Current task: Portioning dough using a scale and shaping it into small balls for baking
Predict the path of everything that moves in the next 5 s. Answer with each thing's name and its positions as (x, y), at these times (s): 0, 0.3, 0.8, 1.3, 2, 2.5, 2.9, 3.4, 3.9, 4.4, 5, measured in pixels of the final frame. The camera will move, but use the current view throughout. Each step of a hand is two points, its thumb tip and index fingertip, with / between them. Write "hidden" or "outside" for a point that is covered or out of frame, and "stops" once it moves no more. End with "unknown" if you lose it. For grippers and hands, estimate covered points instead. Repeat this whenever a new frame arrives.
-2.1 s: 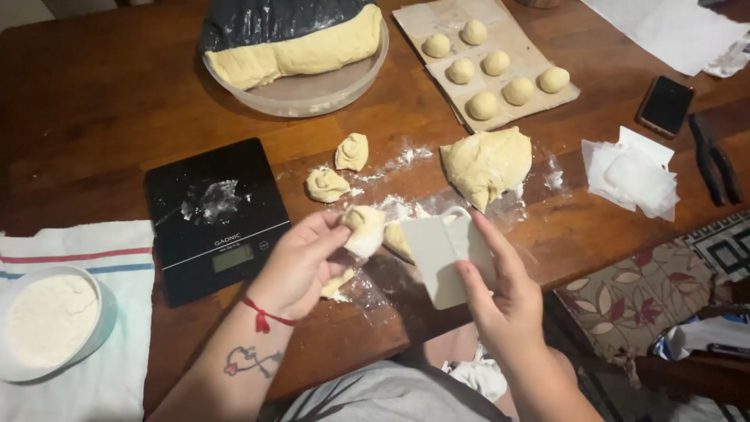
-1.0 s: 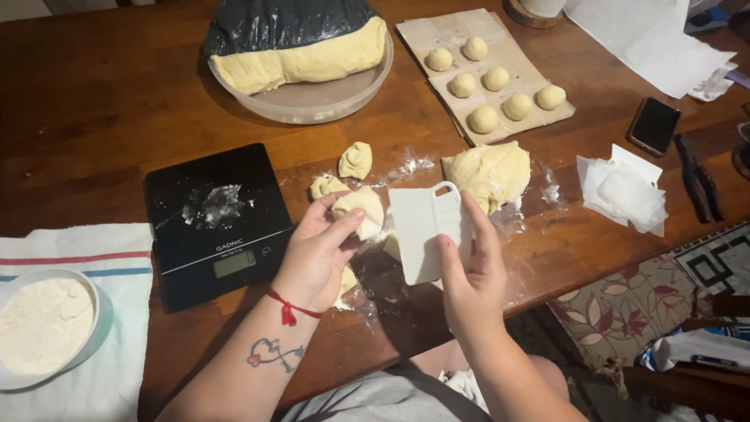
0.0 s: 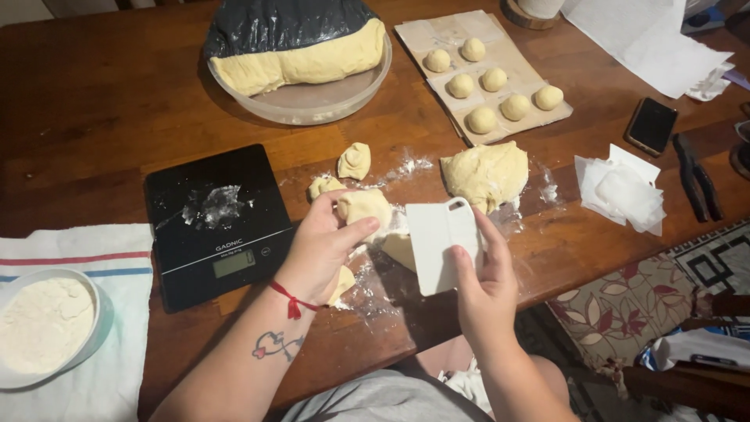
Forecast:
white plastic dough scraper: (443, 244) (471, 255) (488, 258) (453, 257) (298, 225) (208, 206) (215, 202) (341, 189) (504, 279) (469, 276) (474, 276)
portion of pale dough: (364, 211) (320, 192) (246, 205) stops
small scrap of dough: hidden hidden hidden hidden hidden hidden hidden (167, 187) (227, 199) (389, 287) (408, 288)
left hand: (372, 220)/(353, 190) (320, 197)/(317, 177) (190, 184)/(194, 183) (173, 194)/(173, 194) (225, 234)/(212, 222) (233, 239)/(216, 227) (217, 230)/(206, 218) (175, 197)/(142, 172) (238, 202)/(218, 195) (399, 294)/(395, 278) (401, 296)/(407, 278)
right hand: (460, 249)/(481, 215) (482, 265)/(504, 231) (498, 264)/(521, 234) (457, 262)/(478, 226) (306, 234)/(298, 184) (226, 209)/(190, 178) (240, 213)/(204, 177) (360, 198)/(370, 149) (517, 275)/(533, 250) (460, 291)/(465, 263) (409, 299)/(412, 281)

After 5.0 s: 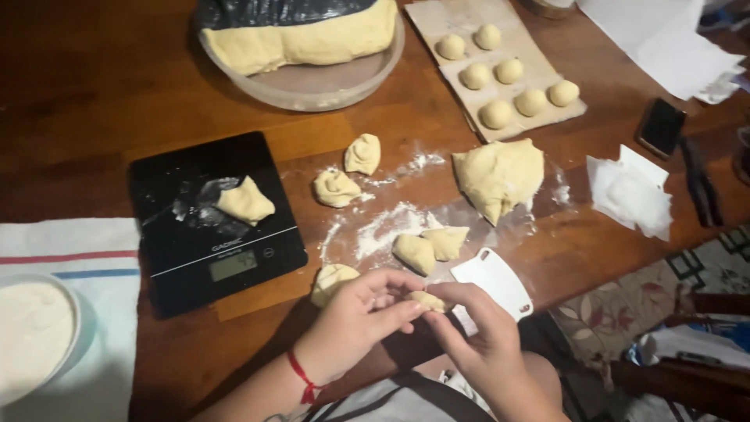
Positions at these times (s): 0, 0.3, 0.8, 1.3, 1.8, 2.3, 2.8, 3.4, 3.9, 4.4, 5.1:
small scrap of dough: (427, 301) (420, 302) (434, 307) (447, 298) (445, 301) stops
left hand: (419, 309)/(425, 289) (419, 311)/(423, 290) (396, 301)/(400, 296) (220, 189)/(209, 187) (237, 193)/(234, 195) (216, 200)/(241, 198) (233, 199)/(235, 196) (227, 190)/(244, 198) (232, 196)/(234, 193) (200, 186)/(216, 195) (275, 223)/(240, 187)
right hand: (429, 313)/(432, 294) (423, 313)/(425, 298) (435, 311)/(435, 307) (446, 308)/(449, 295) (443, 313)/(446, 297) (439, 313)/(441, 301) (441, 314)/(442, 302) (440, 316)/(443, 303) (439, 318)/(441, 304) (439, 318)/(442, 304) (446, 313)/(445, 299)

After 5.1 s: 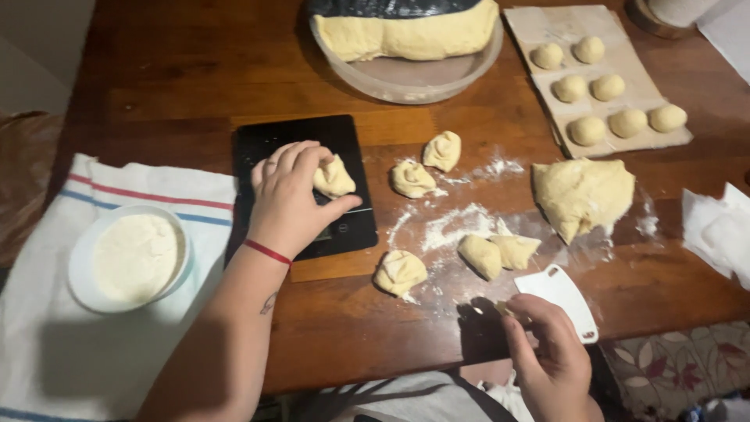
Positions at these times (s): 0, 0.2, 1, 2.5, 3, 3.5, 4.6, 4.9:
portion of pale dough: (334, 177) (334, 176) (457, 326) (442, 326) stops
small scrap of dough: (506, 309) (518, 313) (557, 324) (540, 279) (470, 291) hidden hidden hidden
wedge of pale dough: (479, 256) (479, 256) (479, 256) (312, 158) (314, 168) stops
left hand: (355, 203)/(331, 164) (338, 191)/(331, 173) (474, 352)/(458, 337) (313, 160)/(303, 151) (487, 310)/(481, 275) (318, 158)/(312, 149) (271, 136)/(270, 138) (271, 134)/(271, 135)
right hand: (511, 322)/(511, 308) (519, 323)/(521, 311) (552, 337)/(588, 317) (547, 290)/(547, 274) (485, 304)/(486, 289) (513, 296)/(519, 279) (529, 278)/(530, 266) (512, 315)/(511, 304)

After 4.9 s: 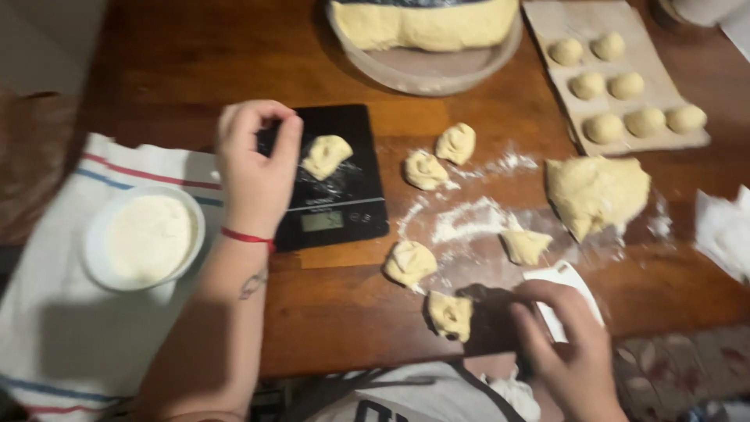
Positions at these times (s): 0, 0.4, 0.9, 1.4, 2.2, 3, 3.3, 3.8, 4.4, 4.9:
portion of pale dough: (450, 315) (447, 310) (479, 292) (490, 290) (470, 292) (495, 296) (486, 290) (472, 294) (483, 305) (493, 297)
left hand: (289, 117)/(288, 119) (399, 170)/(400, 161) (492, 304)/(497, 277) (482, 282)/(466, 267) (471, 291)/(489, 264) (474, 304)/(471, 275) (472, 303)/(477, 267) (472, 292)/(490, 271) (476, 286)/(492, 280) (502, 326)/(497, 281)
right hand: (521, 309)/(520, 298) (456, 331)/(461, 309) (512, 295)/(507, 284) (499, 316)/(522, 294) (506, 335)/(518, 308) (542, 323)/(539, 303) (525, 324)/(523, 302) (509, 333)/(523, 306) (524, 323)/(513, 300) (516, 326)/(513, 305)

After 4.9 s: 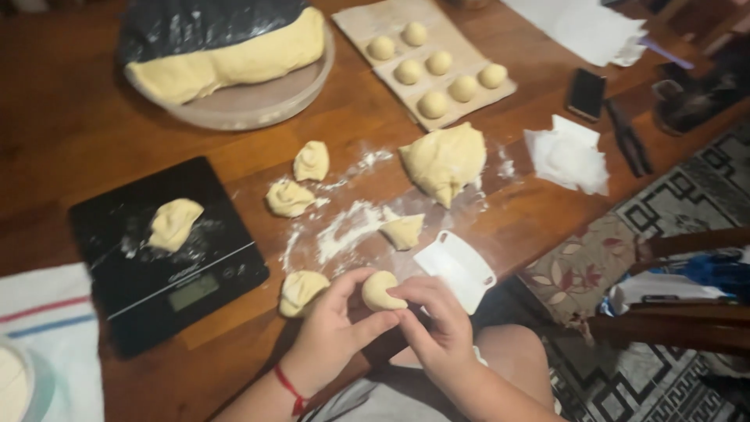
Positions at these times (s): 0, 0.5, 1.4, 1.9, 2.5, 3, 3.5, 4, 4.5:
portion of pale dough: (383, 292) (377, 303) (367, 313) (363, 312) (352, 307) (363, 308) (370, 324) (381, 318) hidden
left hand: (395, 316)/(382, 275) (368, 292)/(386, 287) (370, 291)/(388, 300) (363, 288)/(388, 301) (361, 294)/(380, 287) (330, 350)/(330, 239) (366, 328)/(392, 280) (282, 299)/(283, 231) (298, 289)/(309, 241)
right hand: (400, 312)/(393, 294) (380, 326)/(385, 299) (382, 332)/(391, 312) (381, 329)/(384, 308) (369, 332)/(376, 295) (375, 319)/(359, 293) (375, 315)/(351, 298) (383, 329)/(370, 300) (365, 330)/(348, 301)

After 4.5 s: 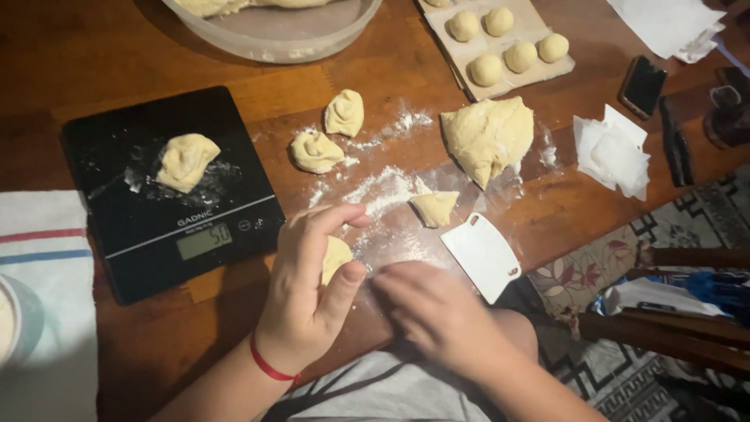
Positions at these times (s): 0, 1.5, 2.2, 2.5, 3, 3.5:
portion of pale dough: hidden hidden hidden (410, 293) (418, 279) (409, 282)
left hand: (352, 270)/(359, 212) (343, 253)/(355, 211) (349, 253)/(361, 217) (364, 272)/(376, 228) (371, 269)/(383, 231) (371, 263)/(384, 230)
right hand: (394, 313)/(377, 278) (372, 317)/(366, 275) (347, 289)/(348, 241) (421, 314)/(401, 304) (411, 301)/(420, 262) (403, 311)/(402, 260)

